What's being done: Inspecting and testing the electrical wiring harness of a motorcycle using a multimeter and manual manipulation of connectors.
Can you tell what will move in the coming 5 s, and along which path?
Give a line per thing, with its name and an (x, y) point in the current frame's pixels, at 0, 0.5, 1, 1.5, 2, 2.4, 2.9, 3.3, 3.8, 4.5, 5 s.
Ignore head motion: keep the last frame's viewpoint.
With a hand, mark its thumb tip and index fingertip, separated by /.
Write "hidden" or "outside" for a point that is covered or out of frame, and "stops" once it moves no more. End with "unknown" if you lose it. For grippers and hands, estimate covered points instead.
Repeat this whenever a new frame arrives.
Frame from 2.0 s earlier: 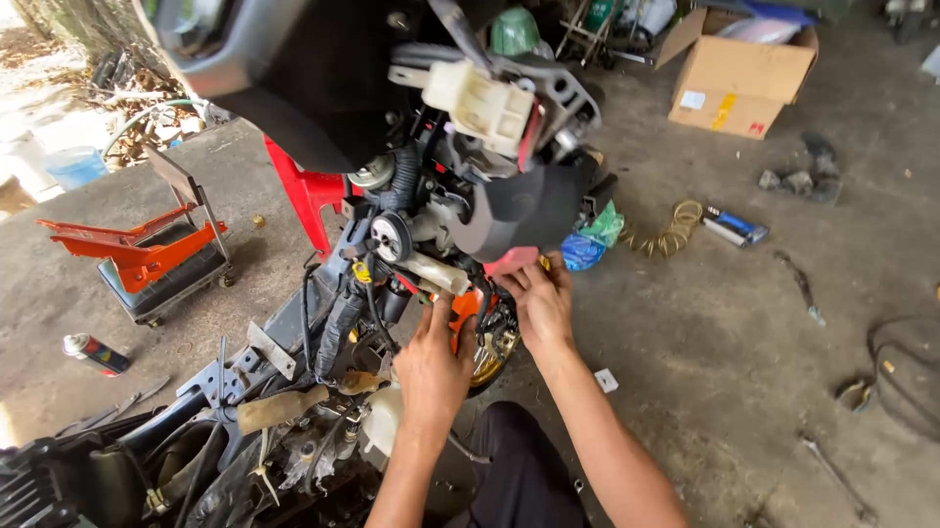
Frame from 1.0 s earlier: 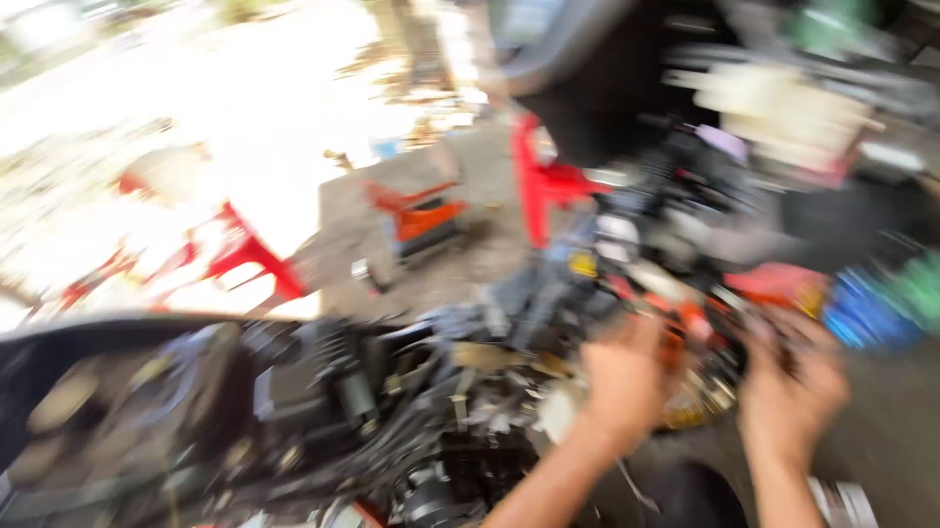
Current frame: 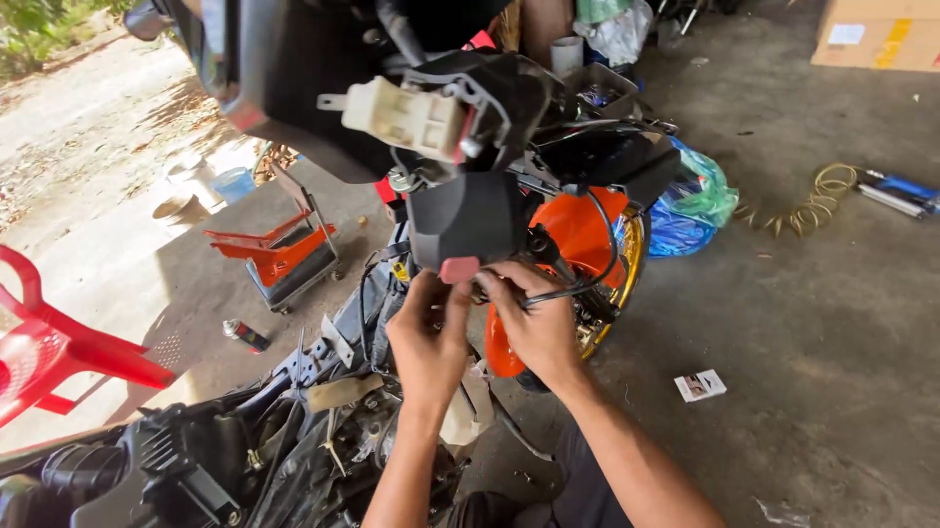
translucent beige connector sleeve: hidden hidden (408, 295) (350, 316) (446, 388) (463, 392) (459, 387) hidden hidden hidden (482, 406)
black cable with white plug: (599, 279) (589, 294) (611, 305) (598, 301) (561, 286) (566, 296) (577, 295) (574, 292) (577, 287) (547, 269) (545, 295)
harness wires with white socket: hidden hidden (482, 296) (480, 299) (455, 273) (468, 287) (477, 286) (470, 281) (473, 276) (462, 284) (462, 272)
left hand: (470, 284)/(461, 271) (448, 302)/(451, 281) (390, 308)/(388, 278) (318, 339)/(321, 317) (417, 411)/(423, 382) (443, 431)/(447, 396) (428, 370)/(427, 361) (443, 296)/(445, 277) (438, 288)/(441, 276) (437, 294)/(439, 272) (478, 341)/(499, 337)
right hand: (482, 272)/(473, 267) (469, 302)/(461, 292) (526, 308)/(528, 294) (500, 309)/(499, 289) (442, 288)/(454, 263) (471, 291)/(471, 275) (482, 301)/(488, 276) (484, 284)/(490, 267) (498, 266)/(492, 257) (561, 275)/(498, 249) (509, 322)/(484, 290)

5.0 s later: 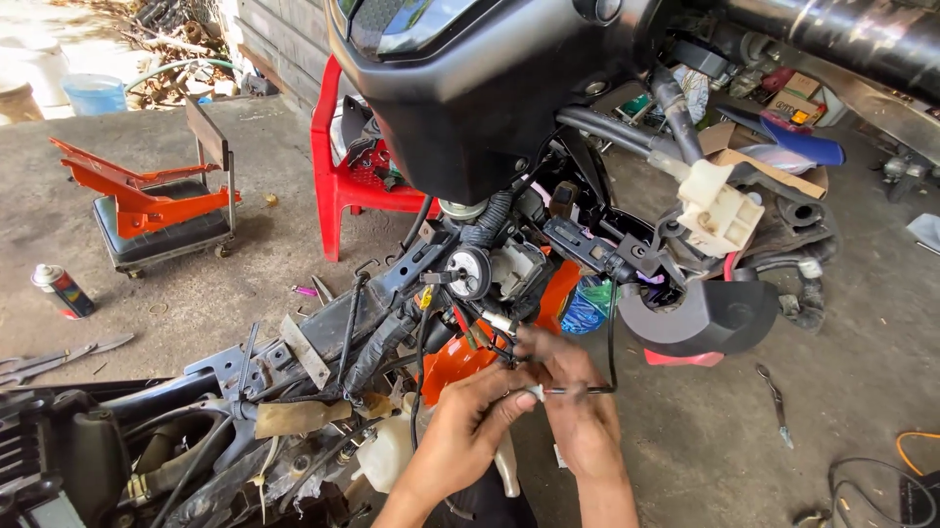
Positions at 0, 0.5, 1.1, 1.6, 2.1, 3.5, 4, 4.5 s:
translucent beige connector sleeve: (507, 465) (495, 470) (496, 465) (477, 453) (486, 458) (485, 457) (495, 458) (514, 432)
black cable with white plug: (613, 367) (605, 360) (591, 361) (610, 367) (588, 367) (585, 372) (590, 371) (596, 366)
left hand: (531, 396)/(540, 395) (526, 402)/(545, 409) (523, 400)/(532, 404) (465, 408)/(468, 411) (466, 449)/(474, 445) (484, 470)/(490, 442) (491, 452)/(488, 410) (513, 439)/(505, 426)
right hand: (578, 386)/(530, 341) (568, 385)/(553, 404) (534, 404)/(529, 397) (555, 412)/(551, 405) (568, 439)/(556, 422) (533, 450)/(535, 439) (542, 447)/(528, 446) (534, 444)/(522, 424)

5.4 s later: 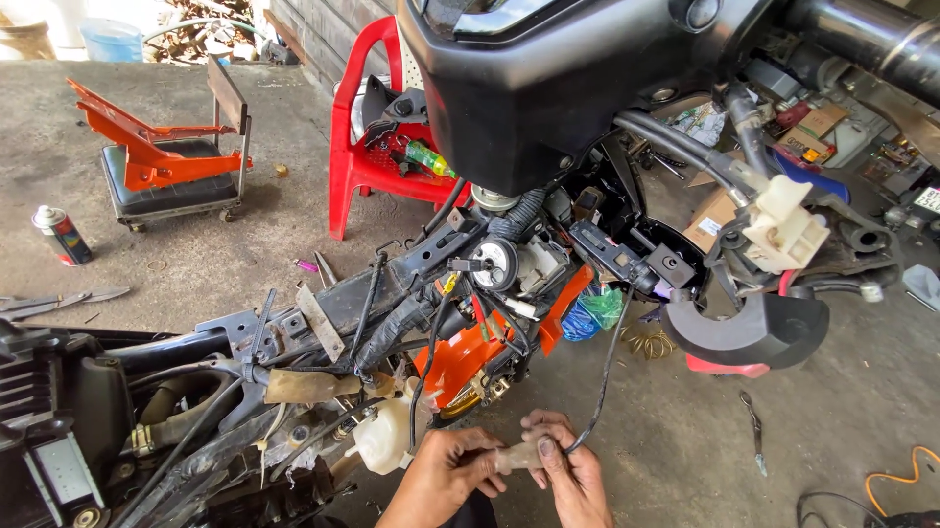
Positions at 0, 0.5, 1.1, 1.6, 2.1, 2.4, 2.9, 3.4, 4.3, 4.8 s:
translucent beige connector sleeve: (517, 458) (496, 428) (502, 424) (507, 421) (506, 422) (510, 425) (515, 427) (521, 437) (517, 441) (513, 430)
black cable with white plug: (607, 375) (593, 384) (603, 377) (593, 380) (589, 391) (586, 393) (582, 398) (591, 402) (591, 382) (592, 378)
left hand: (504, 456)/(511, 460) (475, 428)/(460, 437) (479, 434)/(469, 455) (493, 425)/(491, 410) (482, 423)/(484, 408) (490, 421)/(481, 421) (505, 432)/(508, 423) (506, 433)/(507, 427) (504, 457)/(504, 452) (507, 448)/(500, 432)
right hand: (544, 438)/(521, 442) (520, 443)/(512, 423) (531, 448)/(535, 425) (537, 434)/(544, 397) (534, 439)/(553, 405) (534, 440)/(548, 401) (530, 443)/(527, 404) (544, 449)/(547, 397) (550, 439)/(545, 393) (544, 442)/(556, 389)

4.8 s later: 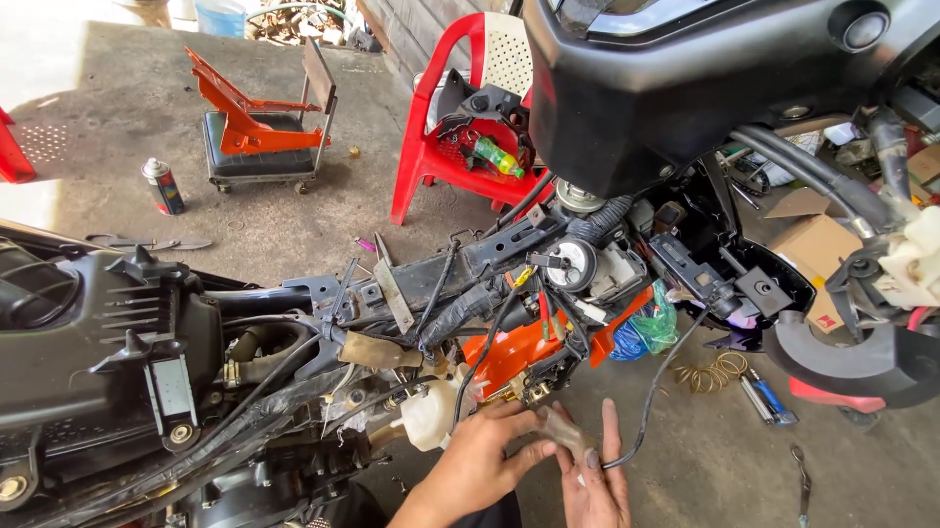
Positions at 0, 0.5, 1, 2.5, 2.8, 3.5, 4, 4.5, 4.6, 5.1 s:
translucent beige connector sleeve: (562, 431) (567, 404) (612, 399) (634, 342) (634, 331) (621, 339) (618, 356) (617, 360) (615, 361) (589, 379)
black cable with white plug: (651, 396) (678, 398) (698, 397) (741, 414) (740, 405) (711, 390) (715, 404) (713, 407) (711, 407) (703, 412)
left hand: (555, 447)/(548, 431) (544, 394)/(546, 408) (583, 369)/(601, 385) (597, 335)/(595, 336) (582, 336)/(598, 305) (562, 326)/(578, 314) (572, 319)/(582, 318) (568, 335)/(583, 321) (579, 343)/(592, 329) (573, 345)/(569, 331)
right hand: (593, 450)/(609, 401) (618, 448)/(616, 424) (651, 437)/(641, 406) (659, 358)/(647, 336) (655, 348)/(646, 330) (647, 348)/(633, 339) (625, 376)/(626, 339) (621, 369)/(622, 338) (622, 369)/(622, 334) (589, 400)/(587, 363)

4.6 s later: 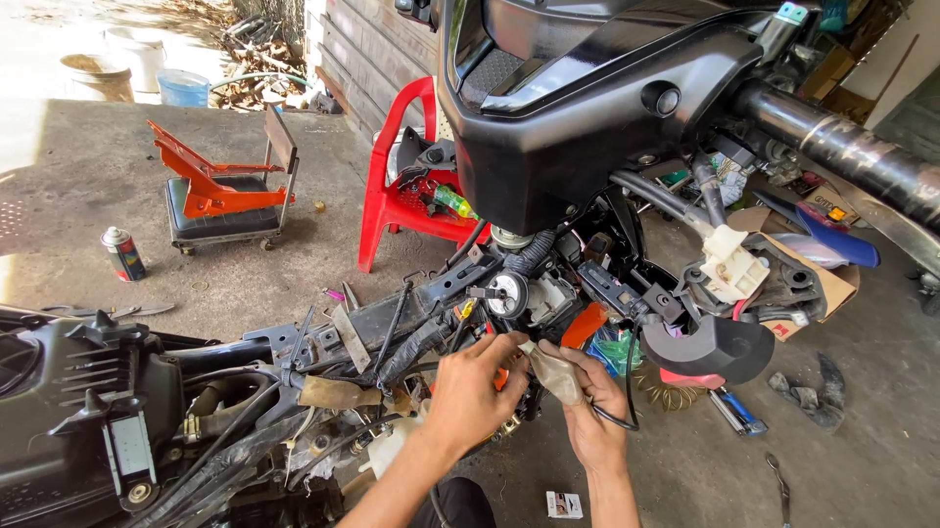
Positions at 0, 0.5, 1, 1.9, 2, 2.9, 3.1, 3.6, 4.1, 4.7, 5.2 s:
translucent beige connector sleeve: (555, 375) (534, 395) (542, 408) (567, 396) (576, 393) (550, 429) (559, 427) (579, 374) (573, 364) (576, 362) (591, 372)
black cable with white plug: (630, 403) (623, 410) (625, 415) (645, 409) (650, 408) (591, 342) stops
left hand: (518, 361)/(529, 347) (515, 364)/(510, 351) (529, 393)/(534, 386) (551, 394)/(555, 400) (544, 388)/(555, 397) (531, 417)/(544, 424) (536, 413)/(543, 424) (511, 346)/(515, 323) stops
right hand: (562, 382)/(559, 350) (535, 414)/(532, 381) (537, 406)/(529, 391) (562, 391)/(560, 378) (572, 389)/(573, 375) (530, 468)/(559, 411) (556, 444)/(564, 436) (577, 389)/(591, 386) (576, 379)/(586, 373) (572, 380)/(585, 353) (599, 370)/(600, 357)

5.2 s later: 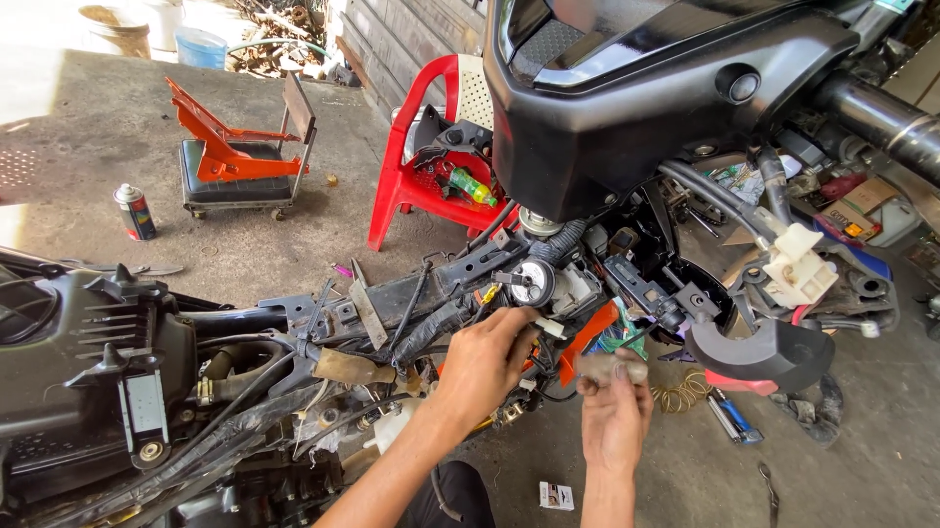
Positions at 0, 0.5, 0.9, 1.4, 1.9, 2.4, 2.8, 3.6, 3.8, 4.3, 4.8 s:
translucent beige connector sleeve: (609, 370) (594, 362) (581, 356) (563, 348) (570, 352) (562, 354) (570, 351) hidden hidden hidden hidden
harness wires with white socket: (551, 327) (517, 339) (555, 320) hidden hidden hidden hidden (558, 319) stops
left hand: (533, 331)/(537, 318) (495, 344)/(494, 315) (491, 327)/(504, 303) (507, 328)/(517, 314) (512, 336)/(510, 322) (498, 331)/(504, 318) (498, 330)/(504, 312) (496, 334)/(510, 314) (493, 325)/(499, 328) (502, 323)/(502, 339) (506, 325)/(507, 314)
right hand: (618, 369)/(620, 356) (512, 348)/(521, 329) (526, 329)/(522, 320) (524, 340)/(524, 318) (540, 341)/(532, 324) (535, 339)/(527, 323) (542, 335)/(532, 328) (518, 355)/(517, 349) (511, 355)/(513, 349) (511, 356)/(518, 353) (521, 368)/(515, 369)

